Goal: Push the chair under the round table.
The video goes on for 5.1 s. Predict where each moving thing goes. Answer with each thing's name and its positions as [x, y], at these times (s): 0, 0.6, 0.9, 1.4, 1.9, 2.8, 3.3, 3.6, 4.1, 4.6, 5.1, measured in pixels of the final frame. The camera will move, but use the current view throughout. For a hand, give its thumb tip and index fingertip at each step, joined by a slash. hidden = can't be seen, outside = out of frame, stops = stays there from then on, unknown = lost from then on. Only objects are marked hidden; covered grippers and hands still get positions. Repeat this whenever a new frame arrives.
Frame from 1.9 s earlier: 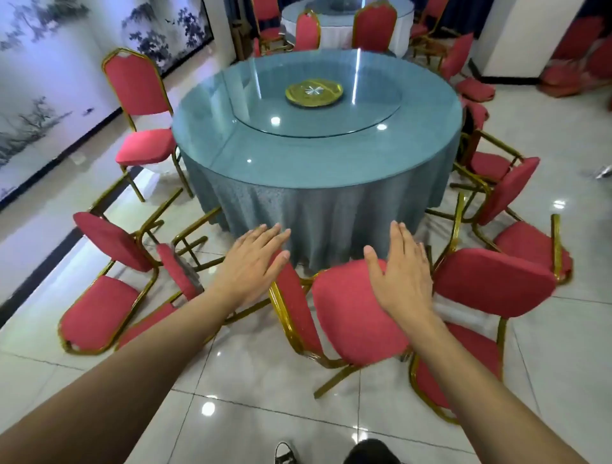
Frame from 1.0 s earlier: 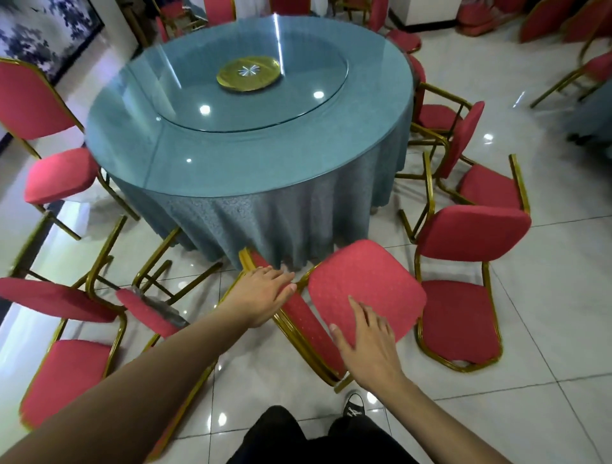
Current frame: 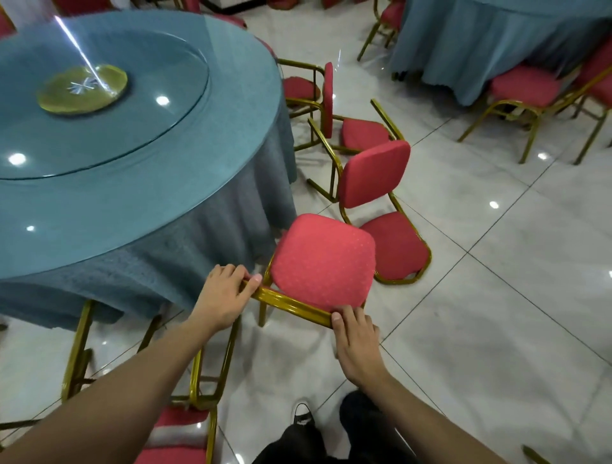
red chair with gold frame: [316, 273] [314, 283] [323, 283] [325, 288] [320, 278] [287, 229] [261, 220] [249, 218] [242, 218] [240, 208] [198, 251]
left hand: [257, 275]/[250, 285] [272, 306]/[271, 317] [307, 324]/[307, 333] [359, 338]/[359, 343] [351, 314]/[350, 311] [297, 219]/[303, 238] [249, 223]/[253, 223] [228, 218]/[230, 218] [209, 208]/[219, 212] [232, 171]/[232, 180] [338, 119]/[331, 123]
right hand: [338, 315]/[334, 320] [367, 312]/[363, 320] [397, 297]/[394, 305] [410, 258]/[400, 275] [403, 234]/[400, 246] [346, 171]/[344, 184] [305, 160]/[303, 167] [286, 156]/[284, 162] [275, 152]/[274, 160] [283, 135]/[281, 142] [384, 108]/[379, 111]

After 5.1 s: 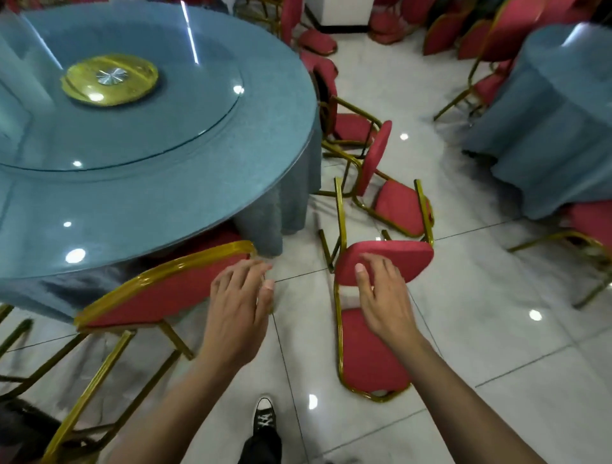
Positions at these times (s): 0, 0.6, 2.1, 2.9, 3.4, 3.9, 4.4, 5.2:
red chair with gold frame: [375, 301] [375, 301] [375, 301] [372, 324] [372, 318] [385, 305] [421, 302] [454, 274]
left hand: [265, 280]/[272, 266] [463, 371]/[450, 340] [420, 343]/[408, 332] [368, 359]/[356, 346] [364, 362]/[350, 344] [379, 361]/[359, 342] [434, 370]/[401, 358] [502, 309]/[484, 306]
right hand: [361, 266]/[359, 259] [558, 370]/[547, 338] [457, 341]/[453, 325] [399, 362]/[404, 342] [399, 362]/[406, 341] [420, 355]/[425, 337] [485, 350]/[477, 333] [552, 265]/[538, 256]

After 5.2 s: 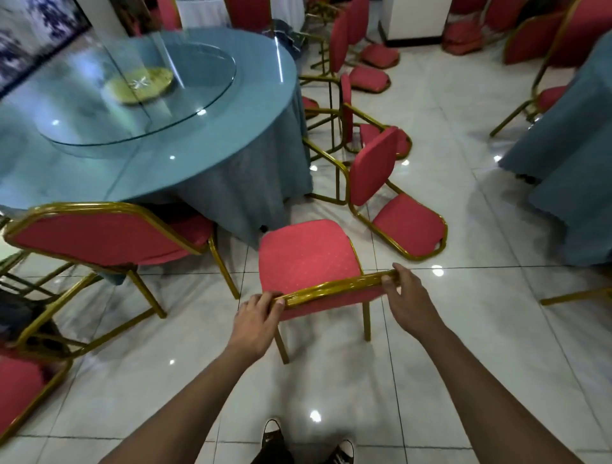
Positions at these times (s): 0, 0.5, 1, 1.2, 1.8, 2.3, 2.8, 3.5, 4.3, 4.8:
red chair with gold frame: [314, 273] [303, 265] [289, 234] [289, 224] [300, 182] [288, 165] [273, 155] [276, 151] [284, 142] [258, 225]
left hand: [281, 300]/[284, 299] [278, 296]/[277, 281] [284, 265]/[275, 247] [282, 244]/[280, 240] [285, 226]/[285, 208] [267, 200]/[261, 185] [267, 166]/[251, 164] [267, 156]/[256, 161] [291, 126]/[283, 127] [363, 86]/[355, 89]
right hand: [384, 276]/[391, 267] [377, 272]/[387, 262] [369, 235]/[377, 227] [364, 223]/[368, 215] [344, 171]/[346, 172] [316, 146]/[323, 149] [308, 143]/[316, 146] [313, 129]/[318, 135] [332, 110]/[331, 111] [410, 78]/[409, 77]

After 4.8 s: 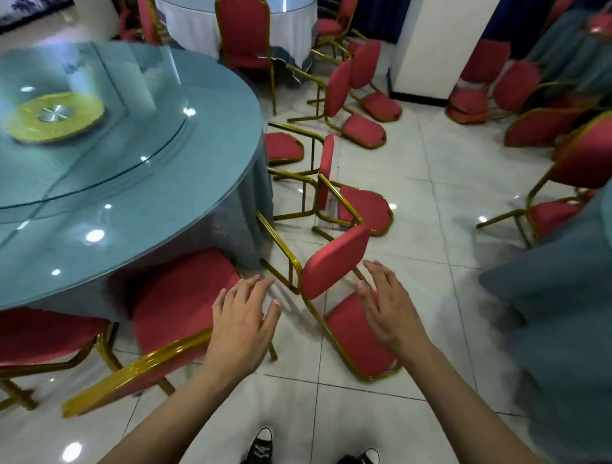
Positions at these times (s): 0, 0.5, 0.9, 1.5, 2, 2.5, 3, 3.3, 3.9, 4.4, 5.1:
red chair with gold frame: [344, 292] [344, 292] [344, 292] [344, 292] [344, 292] [344, 292] [344, 292] [362, 313] [365, 306] [393, 266] [402, 266]
left hand: [276, 296]/[274, 276] [419, 304]/[397, 284] [429, 281]/[411, 267] [411, 237]/[397, 229] [425, 266]/[406, 266] [402, 308]/[388, 308] [375, 338]/[360, 333] [373, 350]/[353, 341] [381, 352]/[357, 343] [430, 336]/[395, 343] [420, 336]/[426, 362]
right hand: [360, 280]/[365, 259] [484, 287]/[477, 264] [482, 262]/[474, 244] [452, 220]/[445, 207] [457, 230]/[442, 221] [423, 277]/[413, 267] [394, 323]/[389, 305] [391, 331]/[387, 309] [403, 328]/[398, 308] [454, 294]/[444, 278] [462, 284]/[475, 291]

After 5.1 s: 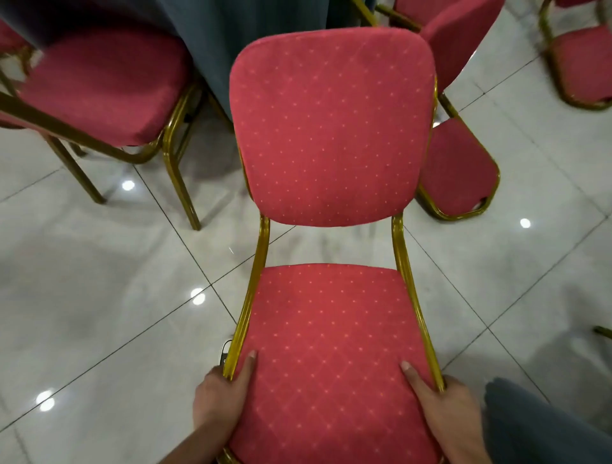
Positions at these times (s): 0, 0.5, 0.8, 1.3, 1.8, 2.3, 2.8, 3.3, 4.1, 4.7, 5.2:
red chair with gold frame: [333, 244] [305, 269] [309, 252] [314, 249] [312, 228] [320, 187] [320, 121] [307, 87] [300, 81] [283, 65] [268, 44]
left hand: [251, 353]/[233, 386] [224, 388]/[203, 429] [233, 353]/[204, 393] [232, 348]/[202, 384] [228, 317]/[191, 314] [229, 267]/[231, 270] [267, 146]/[233, 85] outside outside outside outside
right hand: [404, 366]/[420, 396] [392, 387]/[410, 420] [398, 346]/[418, 376] [399, 340]/[418, 363] [410, 305]/[433, 311] [466, 233]/[467, 234] [546, 122]/[511, 98] outside outside outside outside

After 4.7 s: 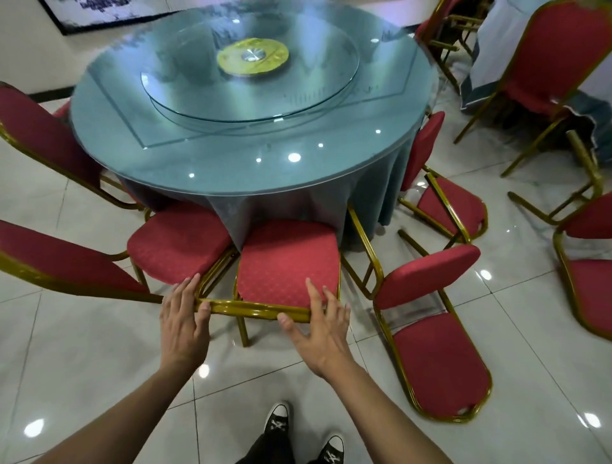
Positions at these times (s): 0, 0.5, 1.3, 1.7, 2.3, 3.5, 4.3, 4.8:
red chair with gold frame: [285, 276] [286, 252] [284, 244] [273, 244] stops
left hand: [204, 298]/[198, 276] [237, 251]/[225, 237] [243, 223]/[234, 206] [307, 225]/[301, 201] [515, 291]/[486, 252] [579, 205]/[548, 181] [555, 334]/[525, 318] [461, 367]/[439, 357]
right hand: [282, 314]/[311, 276] [310, 247]/[325, 222] [317, 218]/[332, 197] [408, 227]/[425, 198] outside outside [578, 285]/[567, 259] [479, 345]/[475, 322]

